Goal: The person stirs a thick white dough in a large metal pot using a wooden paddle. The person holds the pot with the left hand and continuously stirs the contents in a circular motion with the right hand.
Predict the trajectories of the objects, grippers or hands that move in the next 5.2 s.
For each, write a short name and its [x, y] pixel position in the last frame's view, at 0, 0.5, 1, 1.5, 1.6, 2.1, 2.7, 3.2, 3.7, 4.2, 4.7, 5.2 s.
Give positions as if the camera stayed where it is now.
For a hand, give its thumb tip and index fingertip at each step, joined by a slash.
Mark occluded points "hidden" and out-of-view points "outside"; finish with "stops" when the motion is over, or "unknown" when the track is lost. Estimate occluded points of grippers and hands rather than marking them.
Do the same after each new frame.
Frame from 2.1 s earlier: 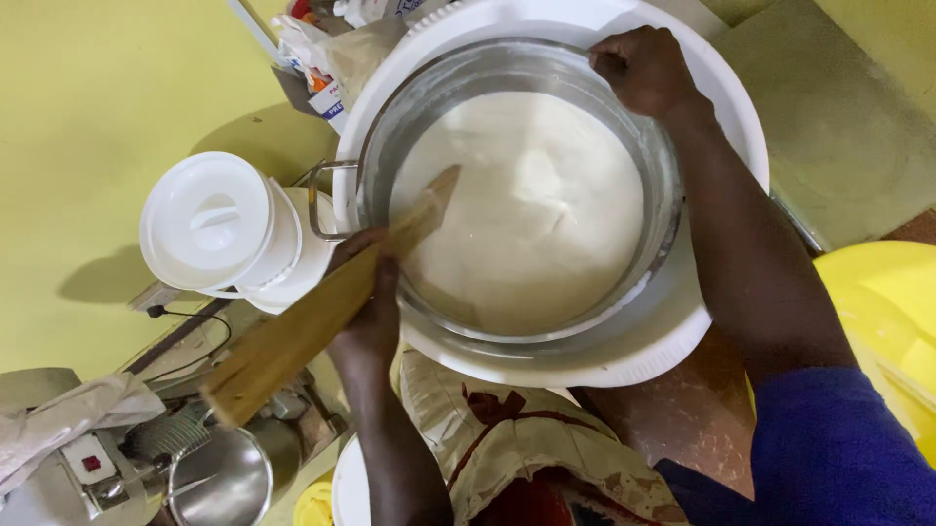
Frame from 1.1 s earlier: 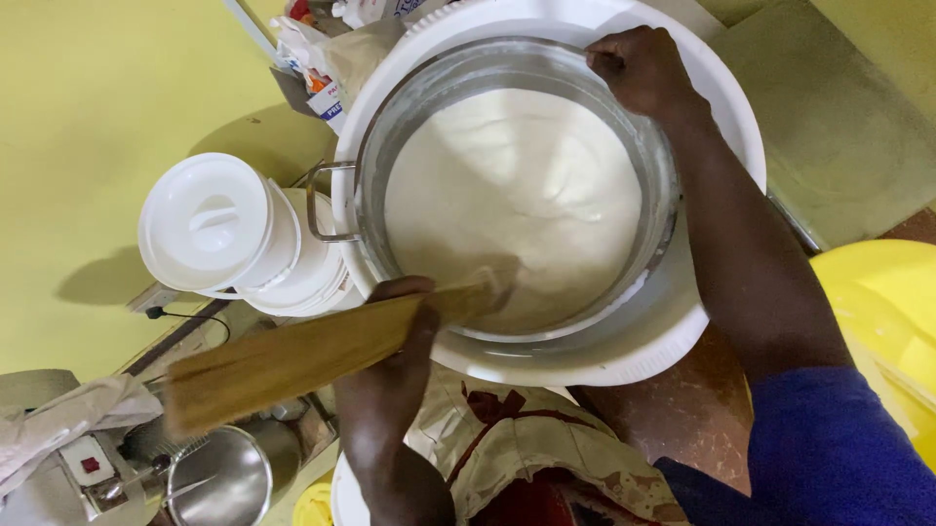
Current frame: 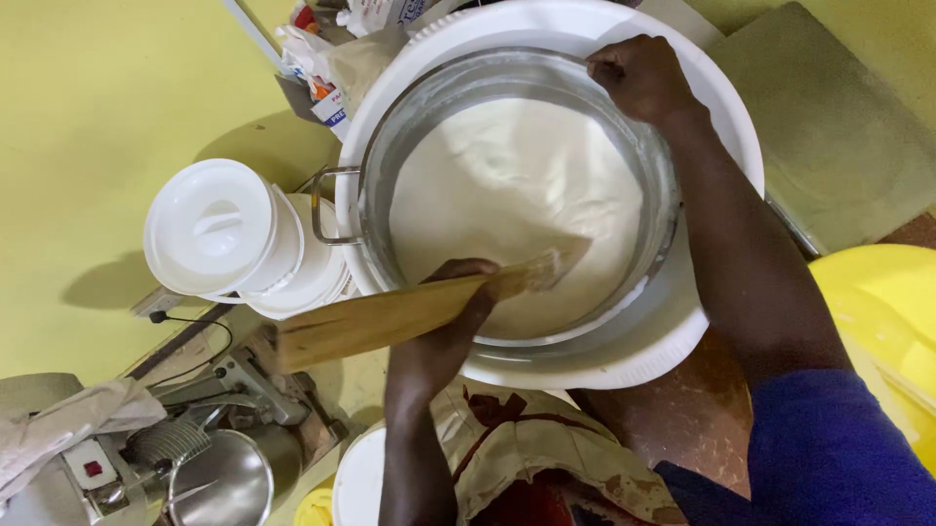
wooden stirring paddle: [431, 304] [315, 337] [450, 286] [400, 319] [362, 331] [347, 306] [461, 320] [309, 356] [434, 299] [414, 341] [323, 364] [409, 282]
left hand: [491, 284]/[496, 273] [374, 284]/[369, 268] [492, 246]/[494, 222] [468, 297]/[478, 284] [433, 303]/[446, 287] [385, 268]/[384, 242] [522, 291]/[531, 275] [373, 306]/[378, 283] [482, 265]/[486, 243] [493, 320]/[504, 299] [388, 301]/[390, 284] [448, 243]/[447, 222]

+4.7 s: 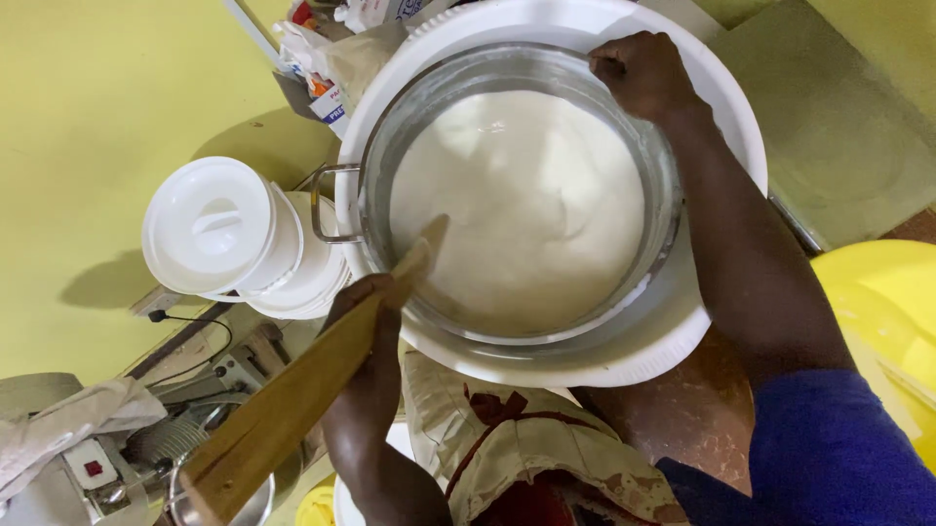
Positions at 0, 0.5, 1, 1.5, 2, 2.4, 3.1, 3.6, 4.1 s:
wooden stirring paddle: [322, 365] [408, 282] [445, 304] [308, 356] [387, 290] [443, 313] [328, 332] [448, 307] [462, 289]
left hand: [387, 302]/[389, 284] [447, 242]/[446, 221] [503, 279]/[511, 265] [375, 308]/[380, 284] [440, 250]/[442, 230] [508, 289]/[513, 275] [377, 286]/[378, 264] [511, 272]/[511, 251] [513, 266]/[516, 250]
right hand: [593, 63]/[589, 63] [589, 64]/[587, 64] [588, 64]/[592, 73] [595, 67]/[587, 69] [592, 64]/[615, 76] [595, 66]/[610, 81] [592, 65]/[588, 68] [588, 64]/[585, 64] [591, 62]/[602, 73]

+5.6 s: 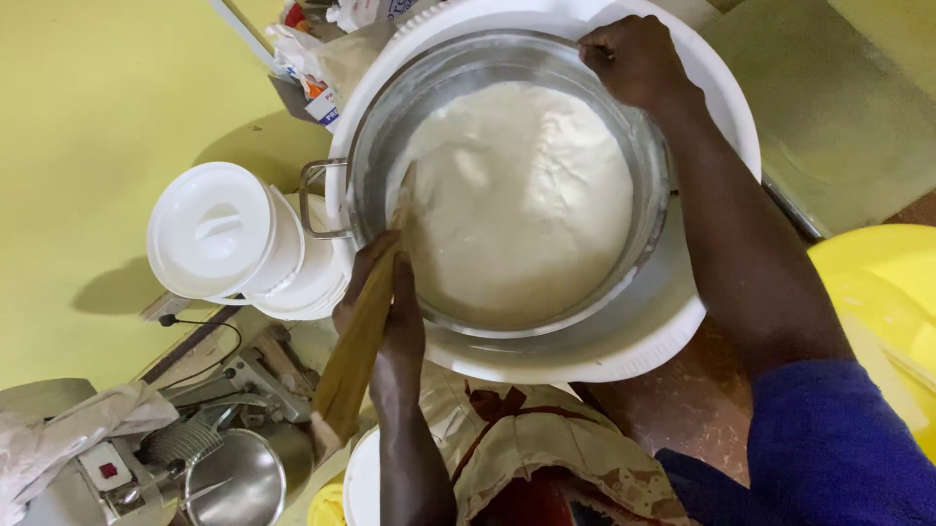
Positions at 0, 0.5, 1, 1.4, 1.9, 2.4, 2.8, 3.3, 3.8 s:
wooden stirring paddle: [369, 311] [400, 340] [462, 294] [401, 283] [351, 295] [408, 294] [438, 308] [407, 332] [305, 355]
left hand: [394, 257]/[398, 239] [458, 286]/[462, 274] [521, 271]/[528, 261] [450, 249]/[452, 236] [387, 253]/[385, 231] [440, 247]/[440, 229] [481, 265]/[478, 241] [470, 299]/[478, 283] [362, 292]/[358, 276]
right hand: [583, 49]/[577, 50] [584, 57]/[579, 56] [581, 60]/[576, 57] [581, 59]/[577, 60] [581, 56]/[578, 58] [578, 58]/[576, 54] [580, 56]/[574, 59] [583, 50]/[599, 62] [582, 54]/[597, 66]

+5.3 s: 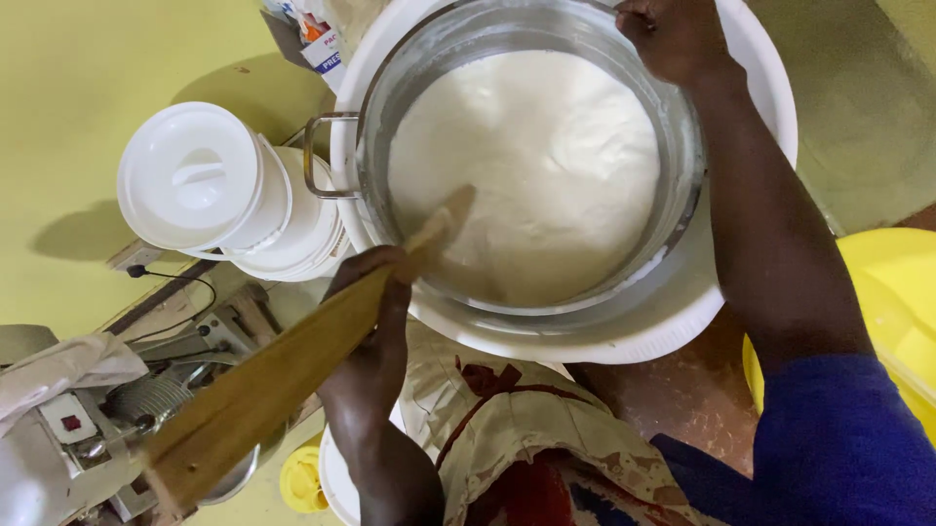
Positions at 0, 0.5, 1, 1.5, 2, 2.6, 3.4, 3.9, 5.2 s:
wooden stirring paddle: [319, 339] [420, 278] [463, 289] [351, 309] [345, 281] [469, 294] [366, 310] [319, 302] [342, 316]
left hand: [395, 274]/[401, 261] [476, 233]/[478, 210] [530, 261]/[537, 251] [431, 276]/[433, 264] [388, 234]/[387, 212] [529, 254]/[531, 236] [447, 284]/[452, 269] [373, 247]/[368, 232] [424, 285]/[430, 268]

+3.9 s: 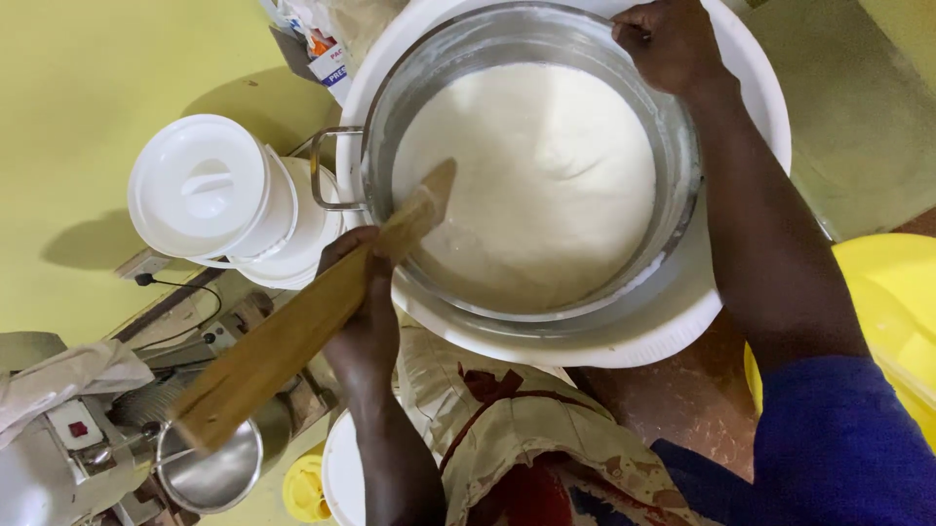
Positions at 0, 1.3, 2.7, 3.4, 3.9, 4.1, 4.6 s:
wooden stirring paddle: [325, 304] [347, 317] [347, 316] [361, 182] [451, 239] [493, 268] [442, 217]
left hand: [376, 251]/[372, 237] [426, 288]/[431, 272] [431, 278]/[441, 263] [425, 148]/[412, 132] [531, 224]/[538, 205] [562, 251]/[570, 217] [504, 190]/[518, 175]
right hand: [613, 29]/[608, 30] [615, 28]/[609, 28] [616, 28]/[610, 25] [621, 32]/[612, 30] [624, 38]/[634, 49] [616, 26]/[611, 23] [615, 36]/[610, 26]

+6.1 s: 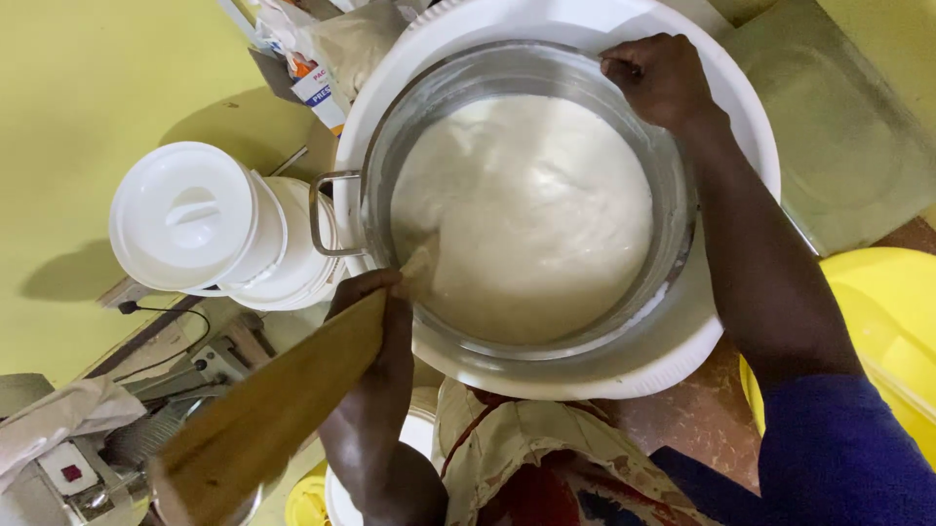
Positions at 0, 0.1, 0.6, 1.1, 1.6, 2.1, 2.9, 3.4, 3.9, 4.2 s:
wooden stirring paddle: [310, 376] [296, 372] [469, 332] [486, 282] [405, 289] [320, 355] [434, 345] [506, 308] [407, 299] [354, 342]
left hand: [392, 288]/[397, 285] [398, 299]/[407, 289] [543, 293]/[549, 286] [540, 248]/[546, 233] [450, 234]/[450, 207] [376, 279]/[379, 266] [520, 309]/[523, 308] [560, 264]/[566, 238] [441, 242]/[436, 216] [392, 266]/[401, 259]

